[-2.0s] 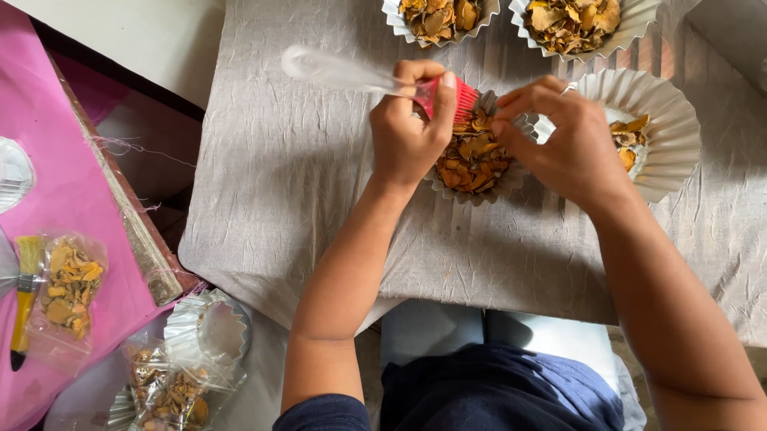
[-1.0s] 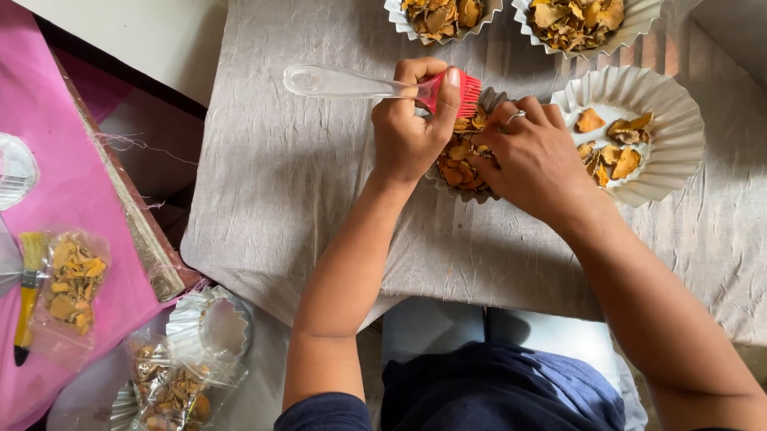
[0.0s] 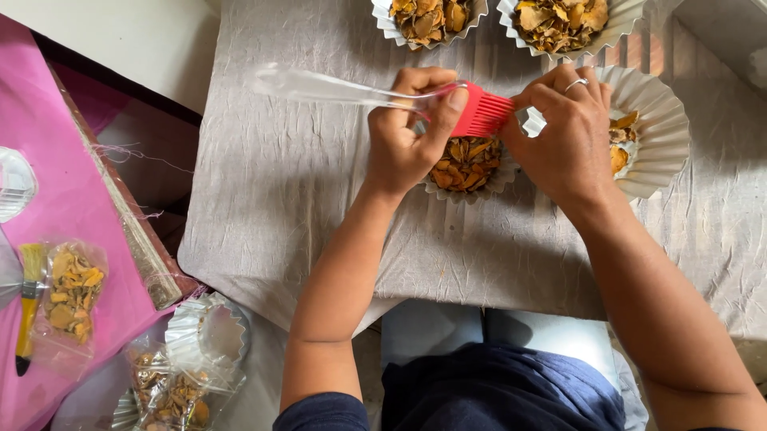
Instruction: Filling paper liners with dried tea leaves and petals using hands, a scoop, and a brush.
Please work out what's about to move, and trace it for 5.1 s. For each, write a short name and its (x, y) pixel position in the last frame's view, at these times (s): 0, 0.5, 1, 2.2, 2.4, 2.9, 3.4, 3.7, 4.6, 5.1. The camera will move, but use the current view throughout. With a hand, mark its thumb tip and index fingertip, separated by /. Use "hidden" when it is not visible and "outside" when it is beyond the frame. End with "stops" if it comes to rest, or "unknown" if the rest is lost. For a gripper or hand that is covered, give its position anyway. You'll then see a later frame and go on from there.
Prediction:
red silicone brush with clear handle: (383, 98) (380, 91) (386, 92) (371, 103) (375, 102) (388, 88) (393, 90) (357, 116) (375, 108) (395, 95)
left hand: (456, 98)/(453, 85) (442, 83)/(435, 72) (447, 86)/(442, 79) (443, 93)/(438, 79) (448, 93)/(442, 78) (448, 85)/(441, 80) (452, 88)/(446, 84) (423, 93)/(419, 82) (437, 87)/(429, 71) (454, 87)/(448, 78)
right hand: (506, 111)/(512, 104) (549, 102)/(547, 93) (493, 152)/(499, 150) (566, 88)/(569, 91) (599, 73)/(601, 78) (531, 217)/(510, 215) (516, 204)/(498, 208) (505, 161)/(508, 142) (573, 102)/(576, 82) (483, 158)/(475, 144)

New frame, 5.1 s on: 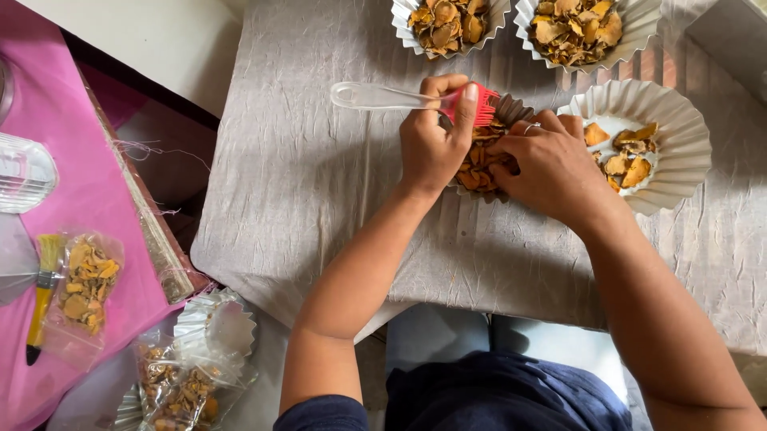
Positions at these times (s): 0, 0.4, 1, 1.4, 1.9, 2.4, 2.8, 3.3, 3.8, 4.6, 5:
red silicone brush with clear handle: (413, 101) (415, 100) (409, 129) (415, 141) (397, 105) (398, 101) (397, 105) (416, 105) (410, 106) (404, 117) (409, 110)
dried yellow-orange slice: hidden hidden hidden hidden hidden hidden hidden hidden hidden (522, 131) (607, 124)
left hand: (472, 94)/(465, 86) (476, 97)/(470, 87) (480, 114)/(478, 105) (486, 121)/(482, 106) (463, 95)/(457, 86) (462, 90)/(454, 82) (463, 95)/(456, 85) (477, 107)/(474, 105) (474, 102)/(469, 97) (477, 113)/(473, 106) (476, 101)/(469, 94)
right hand: (495, 166)/(488, 152) (517, 141)/(514, 130) (521, 118)/(531, 89) (527, 129)/(529, 93) (563, 121)/(556, 111) (498, 153)/(489, 145) (496, 143)/(492, 130) (529, 135)/(532, 124) (495, 177)/(511, 155) (530, 127)/(524, 102) (615, 110)/(620, 90)

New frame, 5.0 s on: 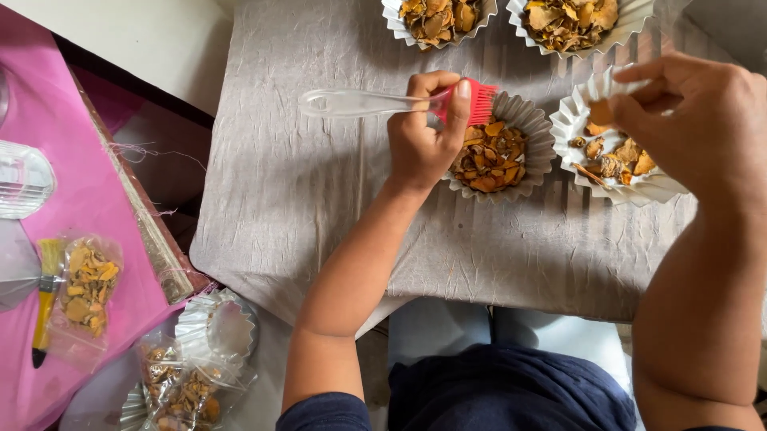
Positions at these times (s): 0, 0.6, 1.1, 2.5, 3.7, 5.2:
red silicone brush with clear handle: (399, 104) (404, 100) (383, 97) (385, 91) (415, 98) (408, 98)
dried yellow-orange slice: (600, 113) (592, 143) stops
right hand: (608, 97)/(613, 77) (492, 160)/(480, 150) (507, 144)/(502, 134) (503, 137)/(489, 122) (510, 146)/(498, 132) (485, 169)/(487, 153)

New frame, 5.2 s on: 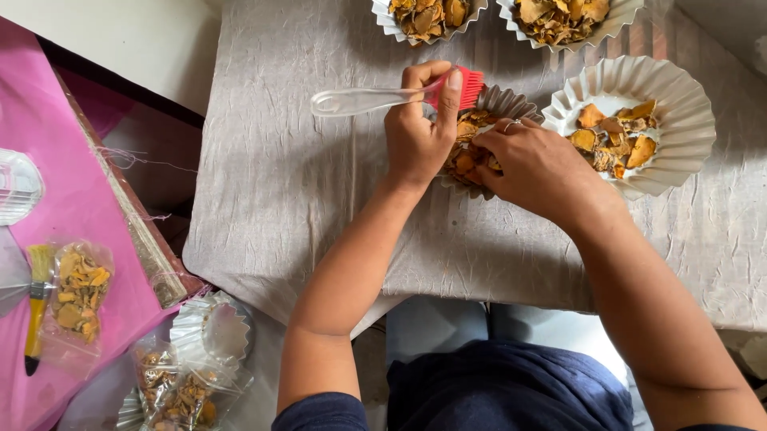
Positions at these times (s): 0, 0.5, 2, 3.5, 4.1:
red silicone brush with clear handle: (398, 96) (381, 99) (388, 119) (399, 94) (410, 79)
left hand: (456, 84)/(449, 71) (449, 86)/(444, 71) (456, 95)/(450, 81) (461, 97)/(460, 94) (459, 81)/(455, 78)
right hand: (478, 166)/(479, 150) (503, 126)/(491, 114) (478, 160)/(477, 143) (596, 101)/(598, 92) (521, 153)/(527, 171)

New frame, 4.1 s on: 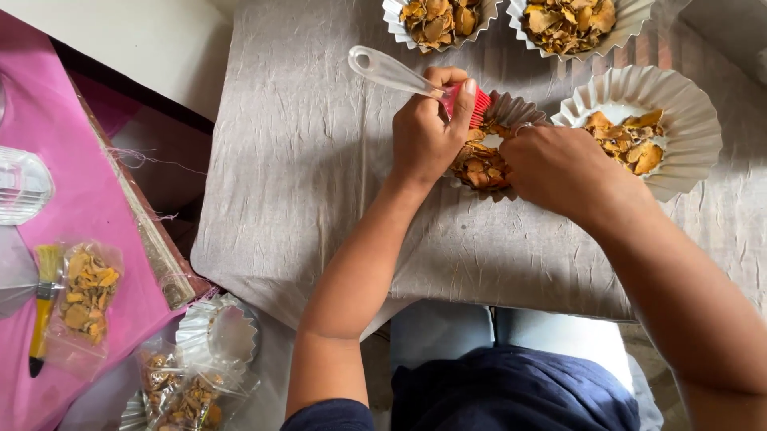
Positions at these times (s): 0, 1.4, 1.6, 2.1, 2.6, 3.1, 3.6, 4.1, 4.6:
red silicone brush with clear handle: (421, 86) (395, 97) (399, 97) (385, 104) (402, 101) (409, 97) (409, 82) (380, 100) (384, 116)
dried orange slice: hidden hidden hidden hidden hidden hidden (506, 148) (507, 132) (513, 115)
left hand: (469, 88)/(464, 86) (459, 89)/(455, 79) (462, 91)/(460, 82) (456, 96)/(453, 89) (466, 95)/(464, 90) (469, 94)/(465, 90) (467, 92)/(464, 94) (445, 89)/(443, 84) (459, 104)/(456, 100)
right hand: (527, 160)/(533, 177) (477, 173)/(478, 146) (480, 167)/(482, 154) (503, 137)/(501, 127) (585, 133)/(607, 132) (486, 169)/(492, 147) (509, 158)/(507, 143) (506, 137)/(501, 121) (513, 118)/(515, 112)

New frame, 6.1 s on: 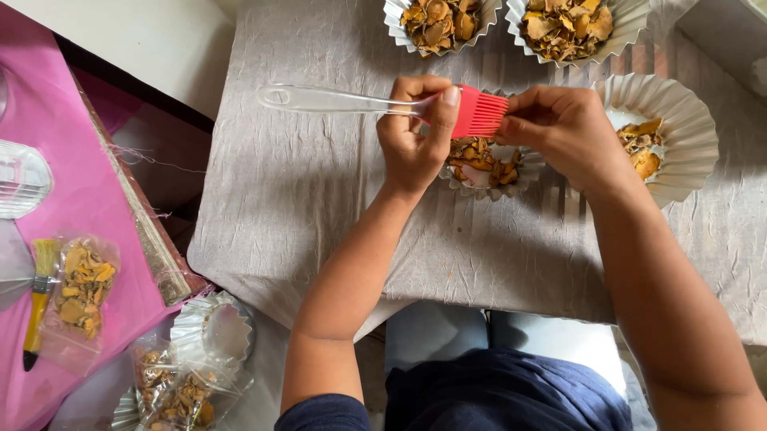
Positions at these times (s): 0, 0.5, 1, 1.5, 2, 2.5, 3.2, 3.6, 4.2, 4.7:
red silicone brush with clear handle: (383, 107) (401, 96) (396, 86) (396, 80) (384, 94) (396, 99) (391, 104) (386, 104) (402, 81) (392, 82)
small dried orange slice: (503, 125) (526, 84) hidden hidden hidden hidden hidden hidden hidden hidden
small dried orange slice: hidden hidden hidden hidden (505, 123) (589, 121) hidden hidden hidden hidden
right hand: (499, 126)/(499, 117) (534, 86)/(534, 77) (600, 110)/(606, 104) (484, 157)/(478, 127) (513, 126)/(498, 114) (586, 125)/(585, 102) (492, 150)/(487, 148) (498, 135)/(488, 127) (591, 127)/(586, 113) (477, 153)/(472, 130)

